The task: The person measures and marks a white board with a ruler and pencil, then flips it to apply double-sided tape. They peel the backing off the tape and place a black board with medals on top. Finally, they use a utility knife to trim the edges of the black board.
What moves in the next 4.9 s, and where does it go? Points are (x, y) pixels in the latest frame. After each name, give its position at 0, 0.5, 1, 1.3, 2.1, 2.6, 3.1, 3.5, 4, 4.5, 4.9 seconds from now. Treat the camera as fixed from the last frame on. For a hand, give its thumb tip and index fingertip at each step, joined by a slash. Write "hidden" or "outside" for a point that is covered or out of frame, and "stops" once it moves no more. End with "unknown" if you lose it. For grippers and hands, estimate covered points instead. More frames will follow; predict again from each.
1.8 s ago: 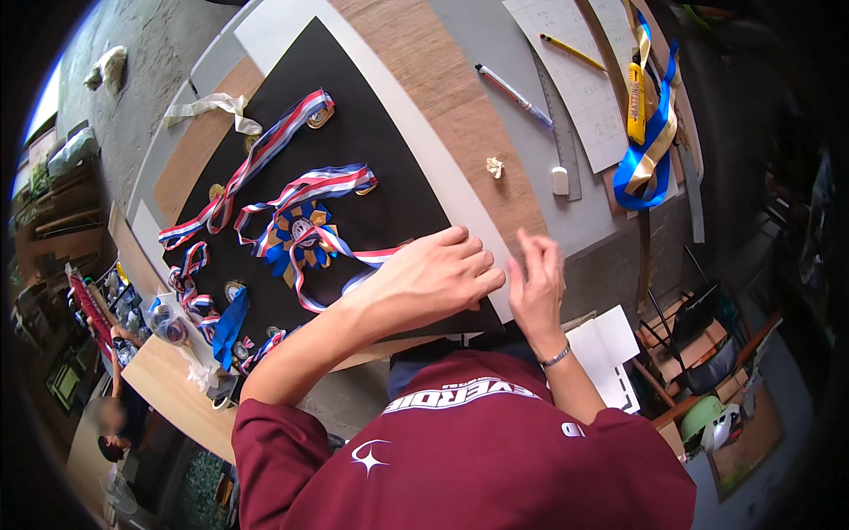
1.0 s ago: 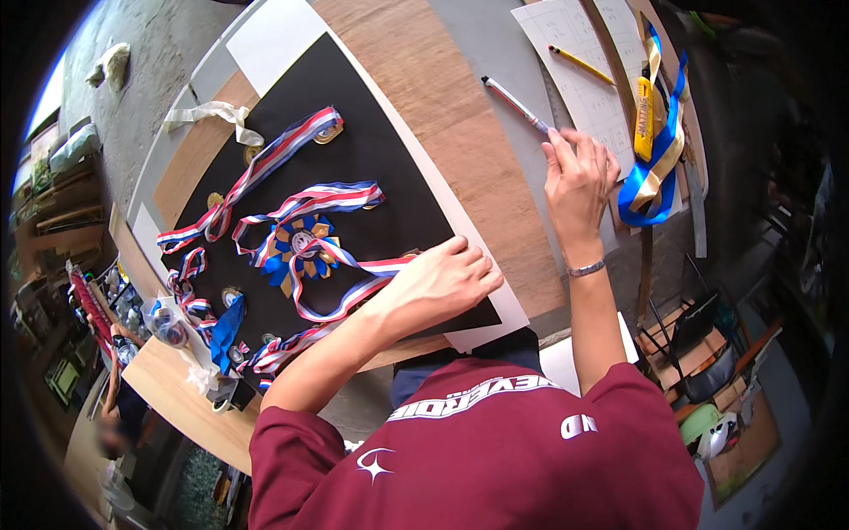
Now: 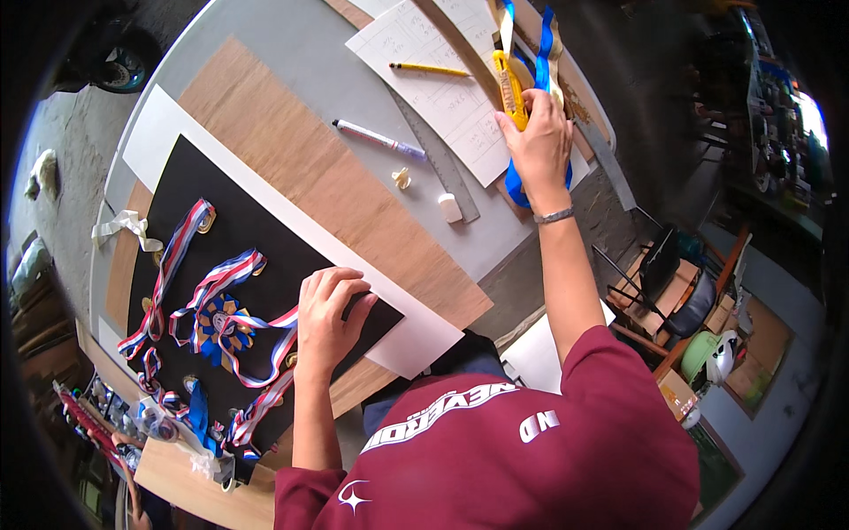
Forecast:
yellow utility knife: (509, 87) (517, 146) (591, 198) (582, 253) (539, 314) (463, 374) (456, 377) (461, 374) stops
long dark wooden strip: (480, 73) (468, 58) (502, 99) (505, 111) (470, 137) (331, 216) (296, 242) (319, 224) (292, 213) (285, 216) (283, 219)
blue and gold ribbon: (545, 73) (545, 73) (545, 73) (557, 120) stops
left hand: (372, 299)/(365, 289) (395, 275)/(389, 268) (524, 216)/(515, 175) (548, 188)/(548, 175) (272, 229)/(270, 216) (263, 237)/(213, 207) (286, 246)/(231, 197) (267, 229)/(234, 195) (264, 209)/(213, 163) stops
right hand: (503, 113)/(525, 96) (549, 167)/(509, 151) (574, 219)/(587, 184) (564, 246)/(581, 240) (532, 303)/(535, 292) (452, 363)/(463, 351) (450, 364)/(464, 356) (459, 365)/(470, 357) (468, 364)/(476, 354) stops

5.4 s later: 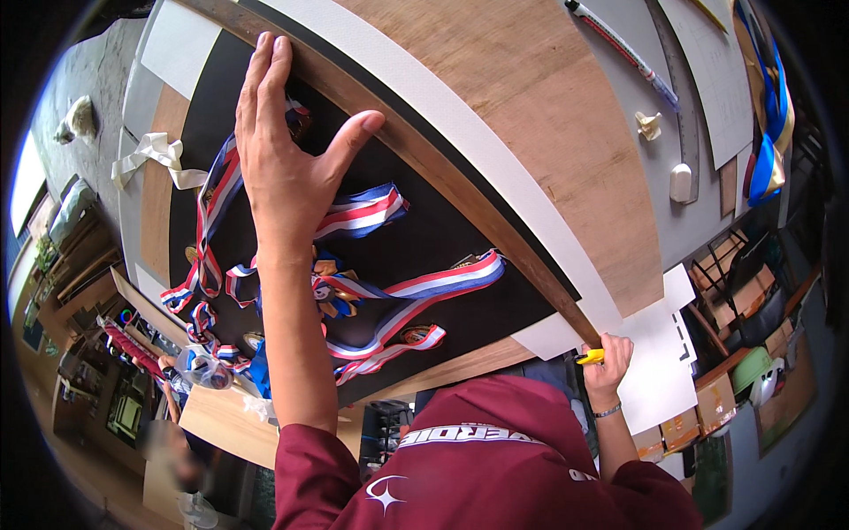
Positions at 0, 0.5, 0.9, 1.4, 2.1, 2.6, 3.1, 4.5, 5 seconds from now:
yellow utility knife: (590, 356) (590, 353) (583, 352) (583, 351) (587, 347) (590, 349) (617, 361) (369, 73) (355, 72)
long dark wooden strip: (411, 143) (408, 145) (436, 174) (453, 189) (422, 151) (408, 133) (421, 126) (383, 109) (387, 110)
left hand: (375, 111)/(292, 37) (374, 106)/(292, 36) (358, 97)/(288, 33) (356, 96)/(281, 36) (367, 102)/(289, 37) (381, 109)/(293, 38) (382, 106)/(294, 40) (401, 129)/(310, 47) (402, 128)/(311, 45)
right hand: (586, 346)/(603, 332) (588, 343)/(603, 331) (584, 343)/(600, 328) (586, 342)/(599, 328) (594, 345)/(601, 327) (590, 340)/(604, 329) (600, 353)/(625, 329) (363, 85)/(352, 47) (336, 78)/(322, 35)

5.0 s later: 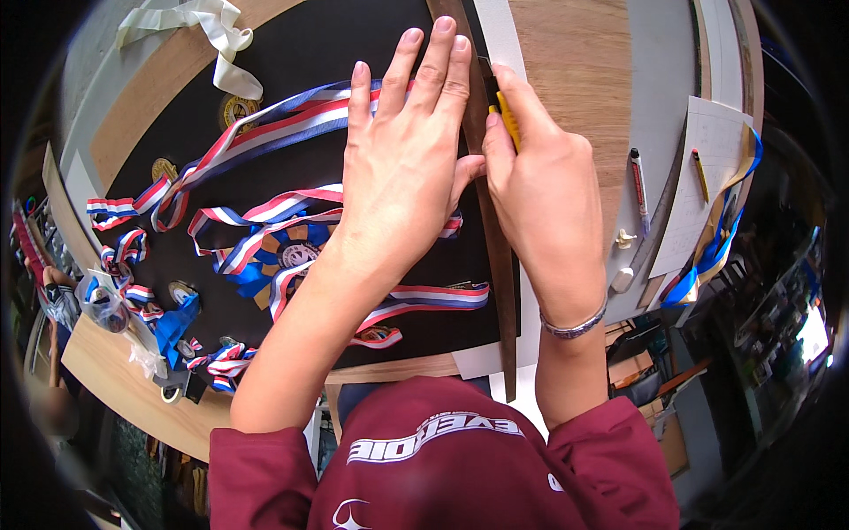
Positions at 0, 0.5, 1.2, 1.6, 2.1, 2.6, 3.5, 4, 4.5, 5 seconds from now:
yellow utility knife: (503, 113) (531, 143) (520, 146) (523, 130) (498, 118) (494, 120) (495, 125) (502, 143) (502, 165) (526, 171)
long dark wooden strip: (478, 143) (486, 168) (477, 134) (471, 131) (472, 129) (470, 126) (467, 125) (469, 130) (471, 137) (465, 126)
left hand: (467, 158)/(463, 48) (463, 137)/(465, 35) (451, 106)/(451, 39) (429, 80)/outside (449, 91)/outside (455, 94)/outside (444, 85)/outside (431, 82)/outside (421, 82)/outside (434, 86)/outside
right hand: (488, 106)/(494, 58) (521, 136)/(526, 91) (514, 150)/(522, 91) (510, 127)/(513, 71) (494, 121)/(498, 67) (493, 121)/(493, 79) (484, 119)/(488, 78) (495, 133)/(497, 86) (499, 162)/(500, 109) (490, 184)/(496, 107)

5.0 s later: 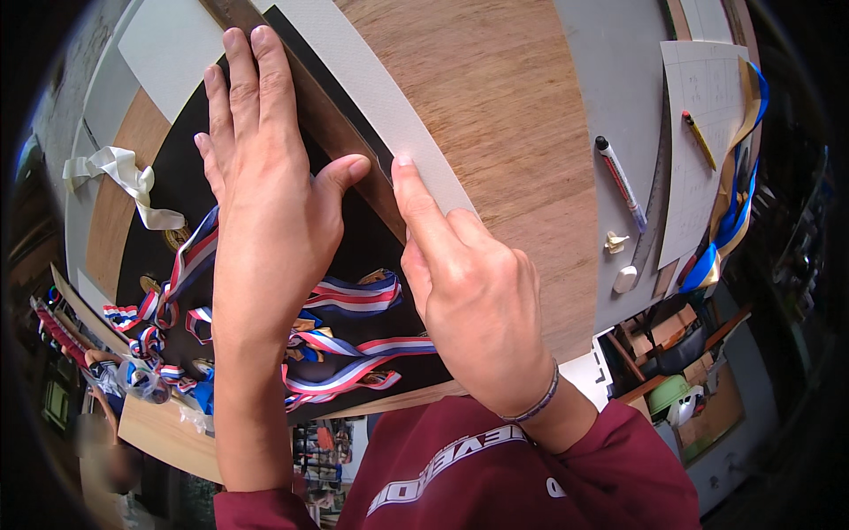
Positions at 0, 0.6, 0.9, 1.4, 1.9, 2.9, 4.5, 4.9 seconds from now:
yellow utility knife: (453, 217) (490, 214) (508, 213) (451, 201) (394, 175) (411, 210) (427, 225) (545, 355)
long dark wooden strip: (371, 185) (374, 186) (378, 190) (380, 193) (378, 183) hidden hidden (395, 207)
left hand: (333, 147)/(271, 29) (330, 150)/(272, 33) (320, 132)/(268, 23) (352, 142)/(288, 20) (337, 137)/(280, 31) unknown
right hand: (420, 240)/(394, 155) (429, 245)/(400, 165) (482, 212)/(497, 143) (444, 203)/(432, 137) (393, 179)/(372, 117) (406, 201)/(387, 141) (428, 229)/(417, 162) (535, 342)/(542, 334)

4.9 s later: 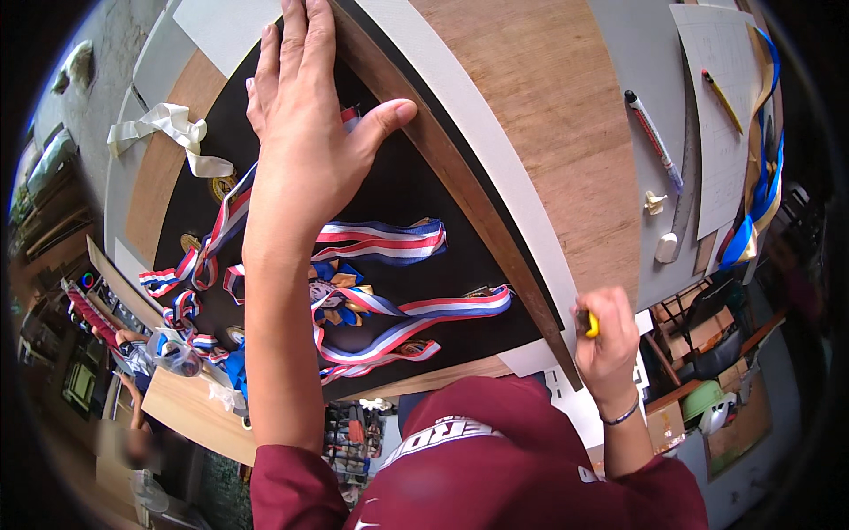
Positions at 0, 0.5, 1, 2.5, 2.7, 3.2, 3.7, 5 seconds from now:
yellow utility knife: (588, 323) (567, 382) (558, 391) (566, 374) (563, 372) stops
long dark wooden strip: (440, 152) (443, 161) (439, 176) (461, 193) (463, 194) (463, 190) (459, 184) (452, 180)
left hand: (406, 99)/outside (389, 109)/(316, 36) (376, 102)/(314, 35) (435, 162)/(375, 53) (440, 167)/(374, 52) (440, 167)/(365, 48) (436, 166)/(365, 47) (445, 169)/(367, 53)
right hand: (578, 311)/(585, 300) (559, 378)/(575, 364) (553, 385)/(563, 377) (559, 369)/(571, 356) stops

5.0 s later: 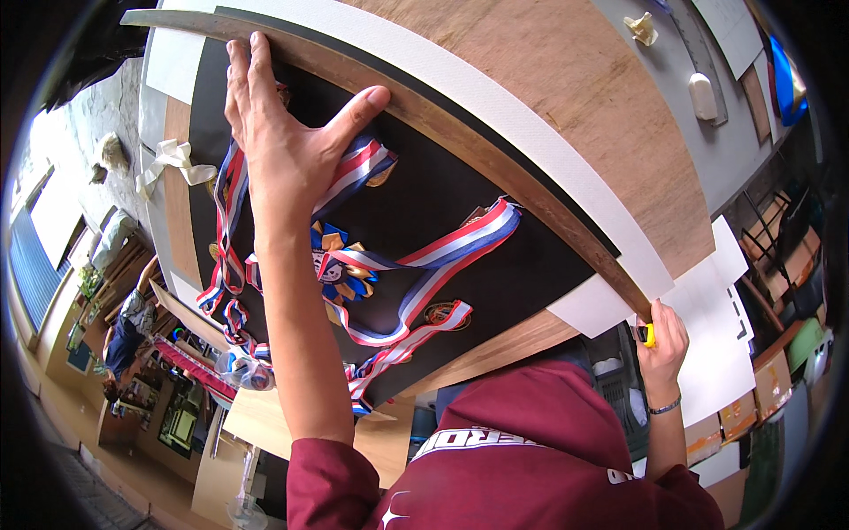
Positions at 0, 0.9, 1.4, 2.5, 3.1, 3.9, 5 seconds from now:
yellow utility knife: (646, 334) (643, 338) (648, 182) (603, 181) stops
long dark wooden strip: (414, 111) (426, 122) (413, 119) (413, 119) (432, 129) (428, 126) (448, 141)
white marker with red label and black end: outside outside outside outside (485, 2) outside (526, 42)
translucent marker cap: (663, 7) (663, 7) (663, 7) (493, 347) (525, 176) (524, 183) (487, 186)
left hand: (386, 97)/(267, 37) (403, 112)/(285, 37) (365, 128)/(289, 73) (485, 353)/(489, 361) (492, 193)/(460, 197) (488, 200)/(457, 202) (474, 205)/(442, 205)
right hand: (643, 321)/(657, 298) (636, 326)/(651, 303) (664, 168)/(673, 127) outside (419, 50)/(434, 55) (433, 25)/(437, 33) (462, 85)/(477, 88)

